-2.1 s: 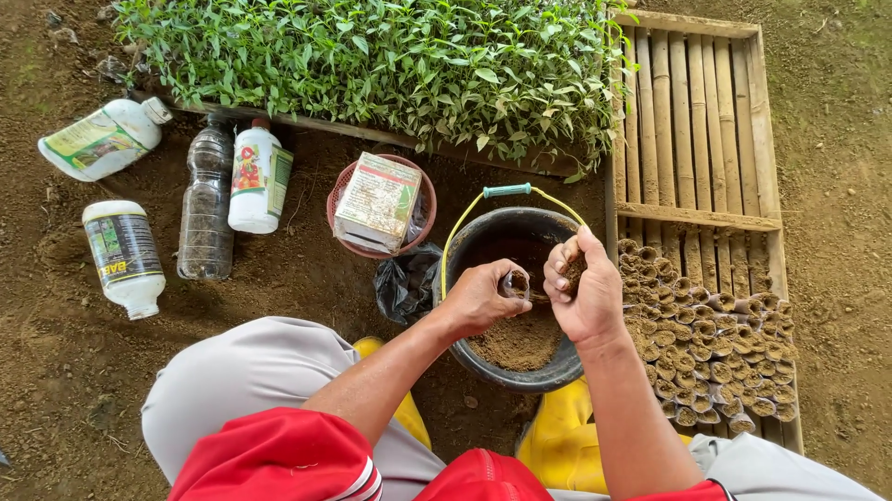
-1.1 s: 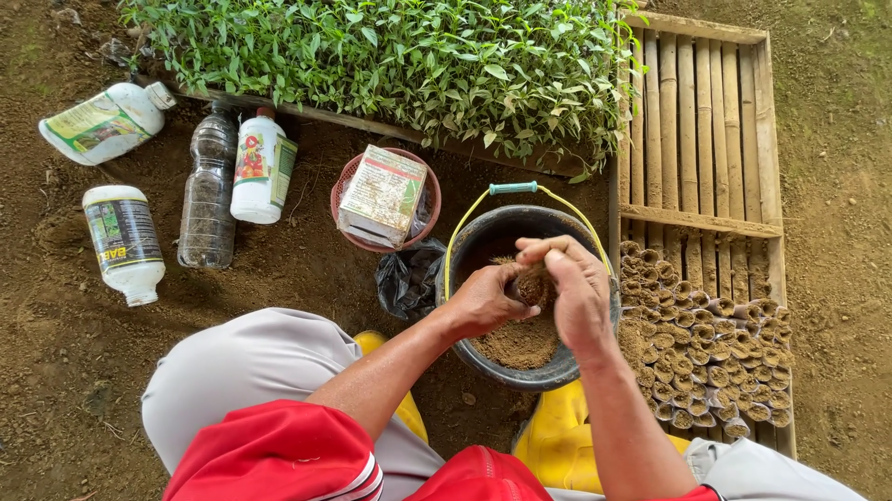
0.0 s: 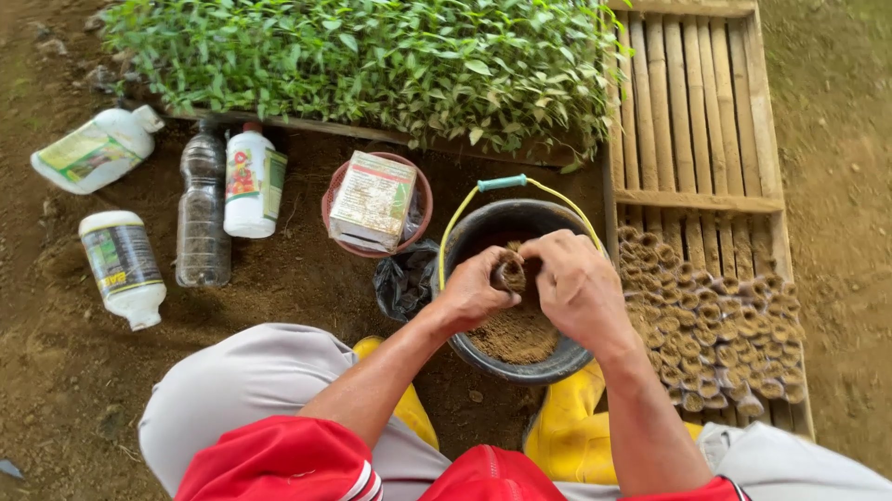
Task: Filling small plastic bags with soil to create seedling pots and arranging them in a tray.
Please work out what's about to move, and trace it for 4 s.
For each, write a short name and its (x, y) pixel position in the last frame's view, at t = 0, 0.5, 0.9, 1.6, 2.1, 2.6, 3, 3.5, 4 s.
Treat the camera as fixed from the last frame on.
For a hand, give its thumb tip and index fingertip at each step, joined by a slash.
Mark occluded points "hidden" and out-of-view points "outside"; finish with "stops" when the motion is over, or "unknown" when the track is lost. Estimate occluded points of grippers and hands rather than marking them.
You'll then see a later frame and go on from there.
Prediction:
small plastic seedling bag: (509, 273) (513, 279) (522, 274) (748, 244) (714, 250) (709, 251) (707, 256) (710, 263) (710, 263)
left hand: (521, 301)/(522, 262) (520, 303)/(516, 240) (525, 295)/(509, 221) (518, 320)/(524, 268) (513, 331)/(515, 278) (509, 334)/(510, 283) (511, 335)/(510, 284) (515, 333)/(514, 286) (516, 330)/(515, 285)
right hand: (549, 266)/(516, 252) (520, 285)/(508, 267) (539, 272)/(523, 264) (775, 240)/(749, 239) (732, 243)/(712, 243) (730, 251)/(719, 251) (725, 253)/(707, 254) (717, 266)/(708, 255) (725, 263)/(706, 256)

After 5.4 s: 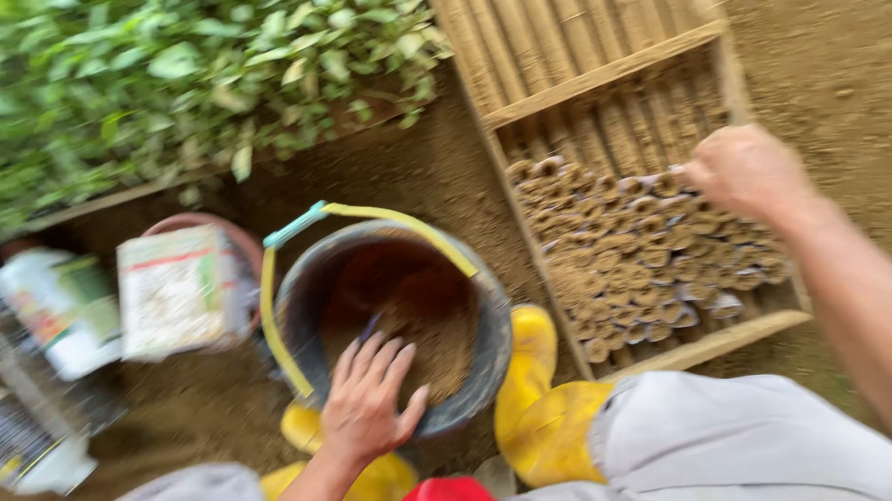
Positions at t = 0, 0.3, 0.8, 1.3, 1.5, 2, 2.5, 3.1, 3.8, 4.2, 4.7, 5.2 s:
small plastic seedling bag: (369, 328) (369, 328) (386, 322) (404, 363) (403, 376) (396, 401) (414, 379) (405, 373) (414, 381) (368, 359) (370, 348) (377, 360)
left hand: (420, 387)/(407, 346) (418, 397)/(407, 359) (382, 334)/(377, 331) (376, 392)/(389, 384) (386, 403)/(397, 393) (386, 424)/(391, 405) (388, 405)/(387, 406) (386, 408)/(393, 382) (392, 443)/(405, 375) (366, 411)/(372, 355) (364, 399)/(372, 364) (370, 403)/(376, 377)
right hand: (692, 158)/(716, 187) (665, 165)/(642, 138) (506, 427)/(499, 382) (427, 382)/(415, 369) (403, 395)/(399, 384) (399, 413)/(433, 426) (402, 412)/(417, 395) (419, 391)/(427, 389) (415, 392)/(424, 387) (386, 417)/(389, 371) (403, 395)/(437, 355) (437, 310)/(423, 323)

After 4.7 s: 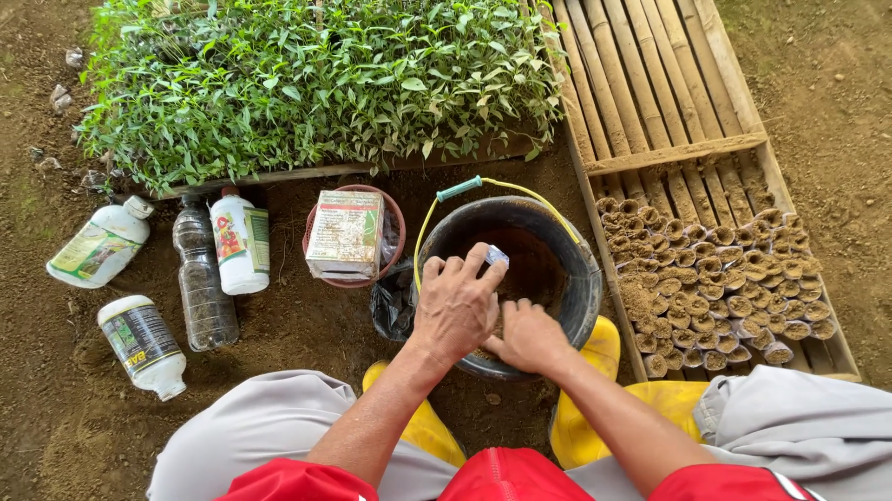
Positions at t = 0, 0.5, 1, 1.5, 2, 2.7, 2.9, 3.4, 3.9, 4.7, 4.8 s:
small plastic seedling bag: (496, 257) (494, 274) (496, 278) (496, 272) (495, 271) (490, 267) (491, 269) (495, 265) (494, 277) (488, 282) (488, 284)
left hand: (487, 292)/(497, 266) (484, 304)/(492, 284) (489, 308)/(495, 293) (488, 309)/(498, 285) (483, 304)/(494, 284) (507, 294)/(494, 255) (510, 297)/(500, 259) (513, 292)/(505, 266) (516, 300)/(510, 270) (507, 303)/(503, 276) (511, 306)/(505, 280)
right hand: (486, 337)/(512, 317) (532, 257)/(518, 271) (527, 187)/(515, 223) (517, 202)/(503, 239) (507, 262)/(493, 232) (485, 283)/(487, 269) (486, 287)/(491, 270) (529, 267)/(502, 249) (542, 271)/(491, 272) (495, 316)/(493, 312) (510, 281)/(512, 294)

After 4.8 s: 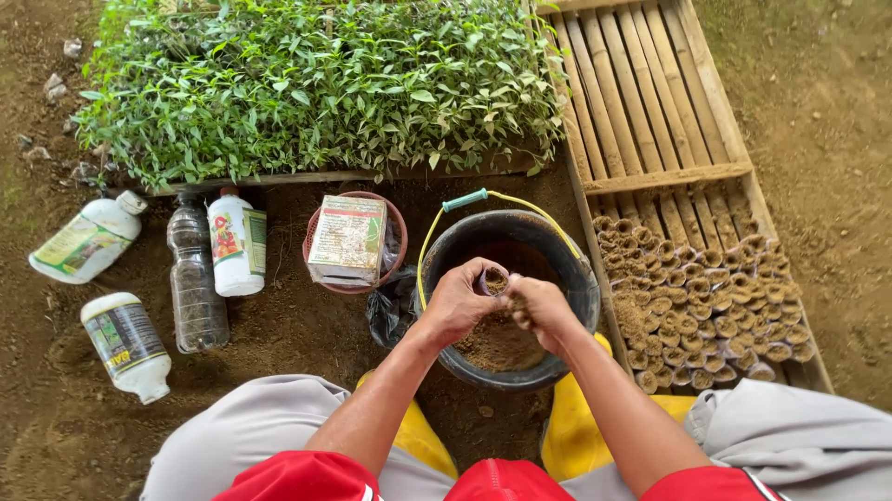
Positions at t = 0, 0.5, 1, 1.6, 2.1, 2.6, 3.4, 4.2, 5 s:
small plastic seedling bag: (491, 283) (506, 291) (507, 288) (496, 268) (489, 265) (490, 267) (492, 270) (490, 272) (492, 283)
left hand: (513, 304)/(507, 279) (517, 314)/(518, 290) (520, 311)/(519, 288) (511, 291)/(507, 265) (510, 284)/(506, 262) (508, 288)/(505, 262) (506, 291)/(504, 266) (501, 290)/(490, 239) (486, 302)/(491, 257)
right hand: (510, 280)/(512, 293) (549, 200)/(546, 244) (528, 214)/(533, 262) (564, 220)/(556, 259) (528, 260)/(491, 257) (488, 343)/(484, 316) (538, 262)/(497, 257) (497, 275)/(490, 260) (511, 286)/(488, 274)

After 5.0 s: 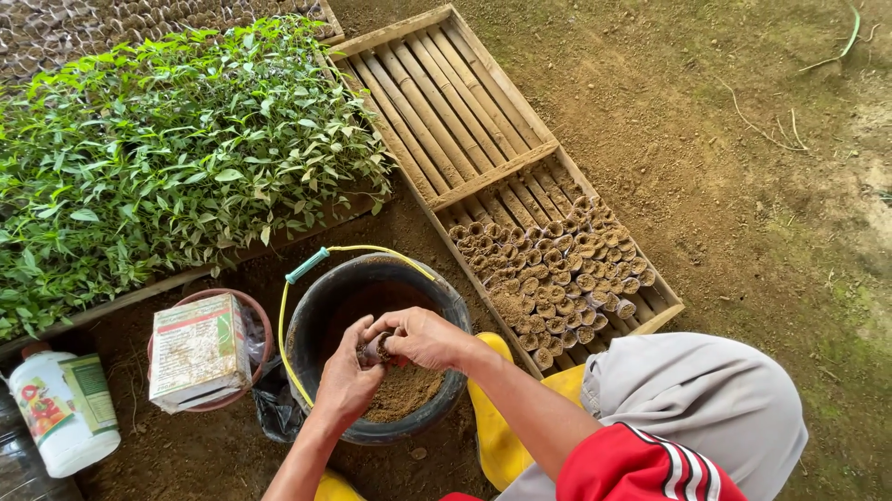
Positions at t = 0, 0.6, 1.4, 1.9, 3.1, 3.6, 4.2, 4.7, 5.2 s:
small plastic seedling bag: (376, 349) (399, 349) (563, 187) (594, 170) (559, 182) (560, 188) (565, 189) (579, 195) (579, 195)
left hand: (378, 369)/(370, 320) (377, 390)/(372, 360) (390, 376)/(377, 352) (389, 384)/(379, 362) (378, 429)/(364, 410) (375, 440)/(363, 419) (386, 413)/(374, 393) (400, 361)/(391, 348) (378, 391)/(365, 383)
right hand: (392, 348)/(367, 344) (409, 350)/(392, 349) (566, 185)/(555, 194) (603, 170)/(590, 165) (562, 178)/(550, 175) (564, 178)/(558, 178) (582, 181)/(564, 180) (560, 166)/(545, 150) (379, 319)/(384, 311)

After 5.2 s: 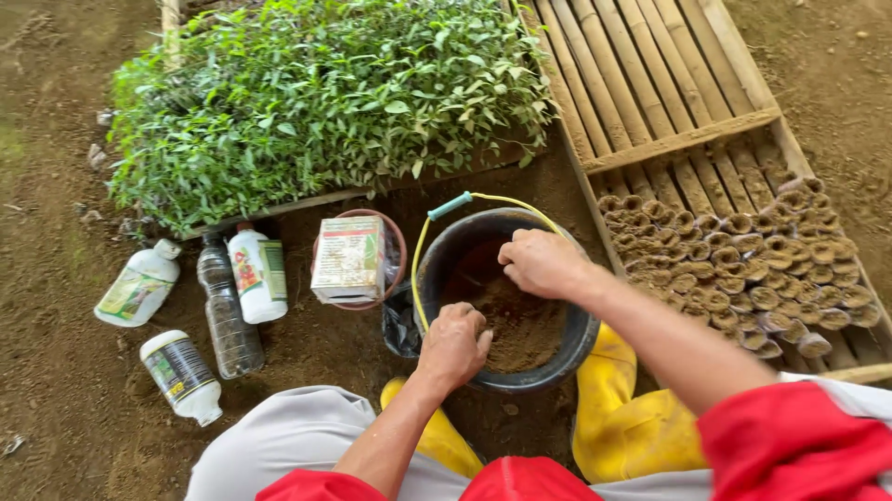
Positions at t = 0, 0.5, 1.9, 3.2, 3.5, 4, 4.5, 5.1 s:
small plastic seedling bag: hidden (469, 276) (494, 268) (505, 268) (505, 267) (501, 264) (474, 270) (483, 286)
left hand: (491, 338)/(481, 327) (451, 294)/(441, 276) (483, 274)/(484, 274) (507, 285)/(504, 299) (506, 295)/(507, 278) (500, 310)/(503, 278) (481, 310)/(482, 281) (482, 325)/(483, 302)
right hand: (509, 272)/(515, 266) (484, 280)/(484, 278) (506, 259)/(499, 274) (519, 239)/(502, 273) (512, 253)/(510, 262) (516, 256)/(510, 255) (477, 336)/(485, 328) (506, 213)/(495, 243)

